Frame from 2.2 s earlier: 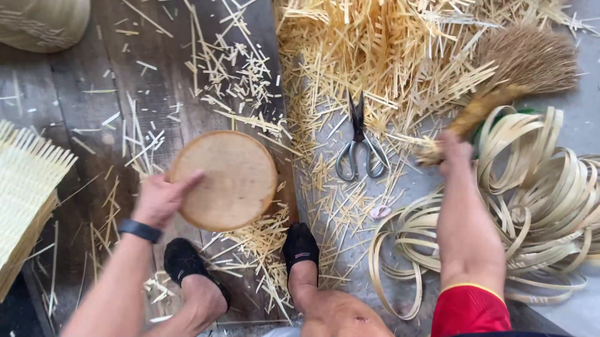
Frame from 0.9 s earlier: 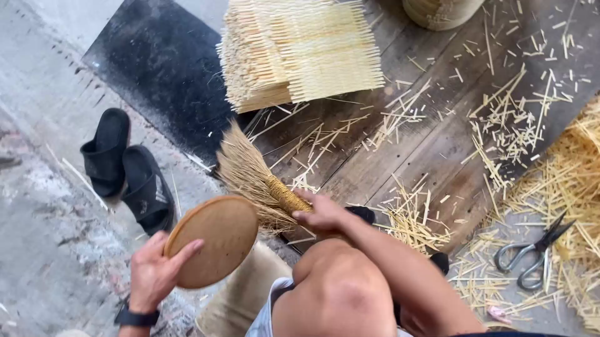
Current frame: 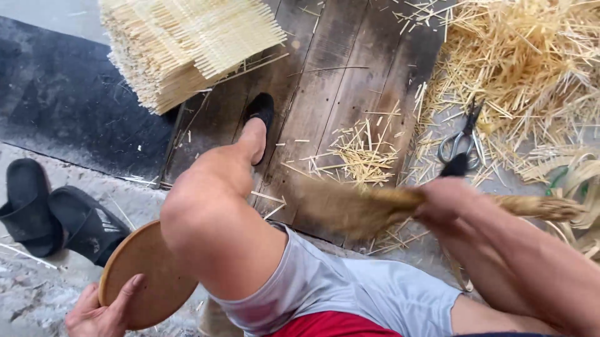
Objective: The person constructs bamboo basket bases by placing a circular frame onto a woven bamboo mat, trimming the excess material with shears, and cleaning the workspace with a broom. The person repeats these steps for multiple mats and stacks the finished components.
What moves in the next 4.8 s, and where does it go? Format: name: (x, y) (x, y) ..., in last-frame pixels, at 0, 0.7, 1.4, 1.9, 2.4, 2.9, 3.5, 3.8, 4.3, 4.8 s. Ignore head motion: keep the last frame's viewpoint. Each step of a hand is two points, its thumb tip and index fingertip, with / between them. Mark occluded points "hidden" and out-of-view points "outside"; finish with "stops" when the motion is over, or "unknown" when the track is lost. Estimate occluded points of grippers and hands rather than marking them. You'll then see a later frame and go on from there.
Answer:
round wooden mold with handle: (150, 275) (125, 285) (303, 70) (386, 58) (390, 99) (377, 111) (380, 96) hidden hidden hidden
straw hand broom: (394, 203) (372, 143) (477, 137) (564, 114) (591, 133) (528, 168) stops
woven bamboo mat: (220, 28) (220, 28) (220, 28) (220, 28) (220, 28) (220, 28) (339, 24) (388, 102) (386, 100) (399, 96)
left hand: (137, 281)/(124, 277) (124, 285)/(116, 278) (272, 83)/(261, 62) (352, 74)/(345, 53) (379, 88)/(362, 87) (346, 92)/(334, 84) (334, 96)/(338, 87) (373, 141)/(385, 131) (342, 96)/(336, 92) (366, 121)/(396, 109)
right hand: (421, 218)/(404, 192) (385, 155)/(383, 136) (458, 174)/(484, 148) (528, 151)/(551, 152) (543, 159)/(565, 167) (422, 137)/(414, 140) (431, 122)/(409, 121) (409, 120)/(407, 117) (413, 114)/(417, 114) (417, 118)/(422, 118)

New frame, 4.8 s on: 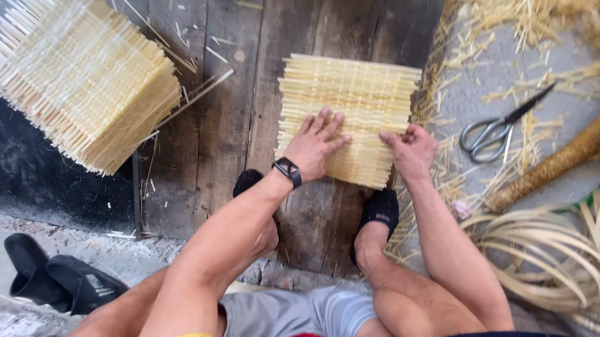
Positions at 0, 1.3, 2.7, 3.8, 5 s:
woven bamboo mat: (349, 120) (331, 107) (326, 140) stops
thin bamboo hoop: hidden (514, 256) (367, 182) (372, 99) (332, 122)
left hand: (318, 159)/(351, 134) (324, 164)/(346, 129) (325, 123)/(335, 126) (271, 84)/(289, 101) (285, 120)/(282, 114)
right hand: (383, 135)/(393, 129) (571, 270)/(550, 270) (403, 129)/(410, 115) (479, 79)/(443, 106) (379, 127)/(383, 120)

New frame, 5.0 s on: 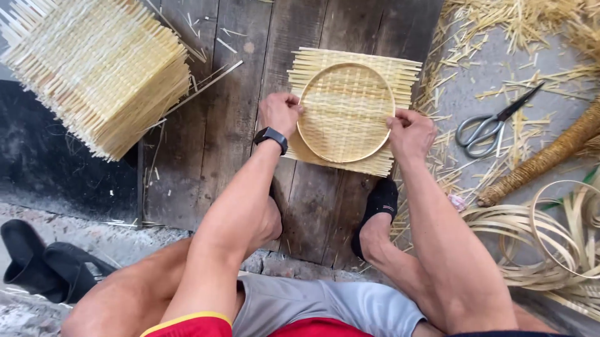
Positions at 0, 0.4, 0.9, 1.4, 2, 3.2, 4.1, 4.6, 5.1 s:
round wooden mold with handle: hidden hidden hidden hidden hidden (337, 110) (354, 119) (355, 120) (360, 122)
metal shears: (498, 120) (498, 120) (498, 120) (498, 120) (498, 120) (484, 121) (475, 140) (420, 156) (411, 139)
woven bamboo mat: (349, 111) (349, 111) (349, 111) (349, 111) (363, 79) (356, 108) (391, 96) (393, 100) (399, 102)
thin bamboo hoop: (346, 112) (348, 110) (348, 110) (350, 120) (359, 103) (337, 112) (352, 118) (356, 118) (362, 120)
left hand: (300, 107)/(297, 102) (303, 107)/(299, 99) (303, 104)/(299, 100) (315, 98)/(308, 88) (358, 53)/(361, 55) (314, 150)/(325, 141) (363, 140)/(365, 85) (378, 141)/(356, 91) (380, 144)/(377, 98)
right hand: (392, 120)/(396, 114) (397, 113)/(401, 109) (395, 112)/(400, 109) (375, 129)/(394, 105) (326, 140)/(329, 104) (458, 145)/(470, 147) (463, 161)/(455, 157) (416, 169)/(437, 167) (418, 148)/(436, 144)

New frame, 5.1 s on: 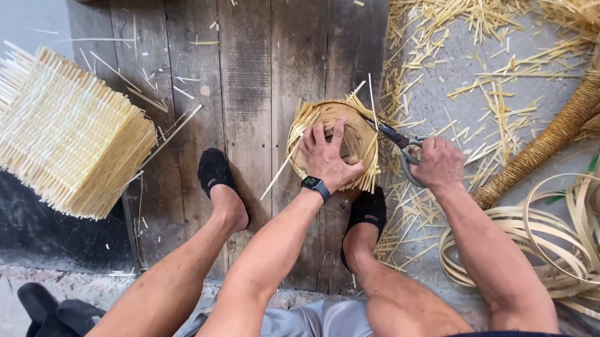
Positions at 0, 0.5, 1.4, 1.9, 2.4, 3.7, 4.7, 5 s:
metal shears: (403, 143) (400, 134) (396, 128) (398, 131) (405, 133) (401, 131) (406, 130) (397, 129)
left hand: (360, 162)/(344, 119) (358, 175)/(365, 128) (368, 148)/(339, 125) (362, 164)/(350, 130) (345, 178)/(357, 148) (350, 177)/(352, 123) (359, 172)/(352, 125) (351, 181)/(359, 138)
right hand: (408, 156)/(428, 148) (405, 148)/(427, 141) (406, 141)/(423, 130) (414, 137)/(428, 136) (415, 144)/(432, 140) (418, 147)/(426, 135) (417, 142)/(425, 137) (404, 141)/(417, 132)

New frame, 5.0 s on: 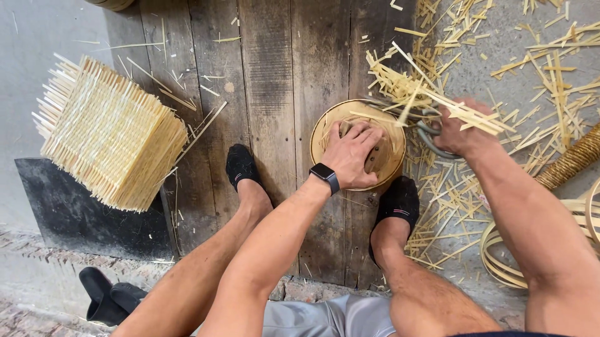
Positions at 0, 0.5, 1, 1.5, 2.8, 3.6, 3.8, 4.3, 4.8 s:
round wooden mold with handle: (358, 145) (357, 146) (360, 160) (360, 158) (356, 142) (377, 156) (417, 153) (482, 138) (481, 139)
metal shears: (422, 119) (504, 104) (497, 110) stops
woven bamboo mat: (358, 145) (357, 146) (362, 159) (362, 158) (354, 145) (351, 143) (327, 136) (318, 126) outside
thin bamboo hoop: (358, 145) (357, 146) (362, 159) (362, 158) (354, 145) (351, 143) (327, 136) (318, 126) outside
left hand: (372, 175)/(380, 130) (367, 141)/(332, 118) (365, 110)/(359, 111) (351, 102)/(346, 100) (328, 171)/(327, 163) (322, 147)/(327, 132) (286, 115)/(299, 119) (367, 141)/(357, 119) (253, 81)/(266, 62)
right hand: (431, 132)/(447, 121) (474, 134)/(505, 127) (399, 148)/(403, 145) (402, 151)/(410, 146) (392, 162)/(413, 145) (409, 146)/(383, 139) (455, 145)/(428, 131) (460, 135)/(527, 113) (456, 136)/(527, 113)

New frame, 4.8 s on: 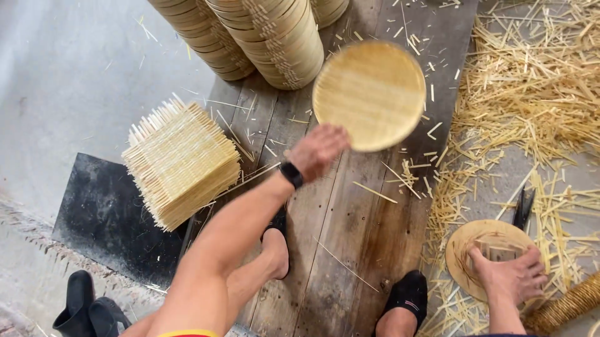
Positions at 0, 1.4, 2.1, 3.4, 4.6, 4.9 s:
round wooden mold with handle: (493, 259) (396, 230) (387, 247) (396, 218) hidden hidden
woven bamboo mat: (369, 95) (370, 70) (379, 73) (381, 102) stops
thin bamboo hoop: (369, 95) (370, 70) (379, 73) (381, 102) stops
woven bamboo mat: (178, 154) (178, 154) (178, 154) (190, 154) (387, 216) (385, 214)
left hand: (333, 148)/(349, 139) (362, 200)/(364, 190) (367, 115)/(378, 105) (193, 181)/(192, 175) (346, 212)/(343, 202) (345, 209)/(342, 200)
right hand: (472, 248)/(535, 248) (428, 231)/(422, 224) (408, 299)/(404, 296) (415, 266)/(407, 270) (423, 238)/(434, 233) (420, 234)/(433, 232)

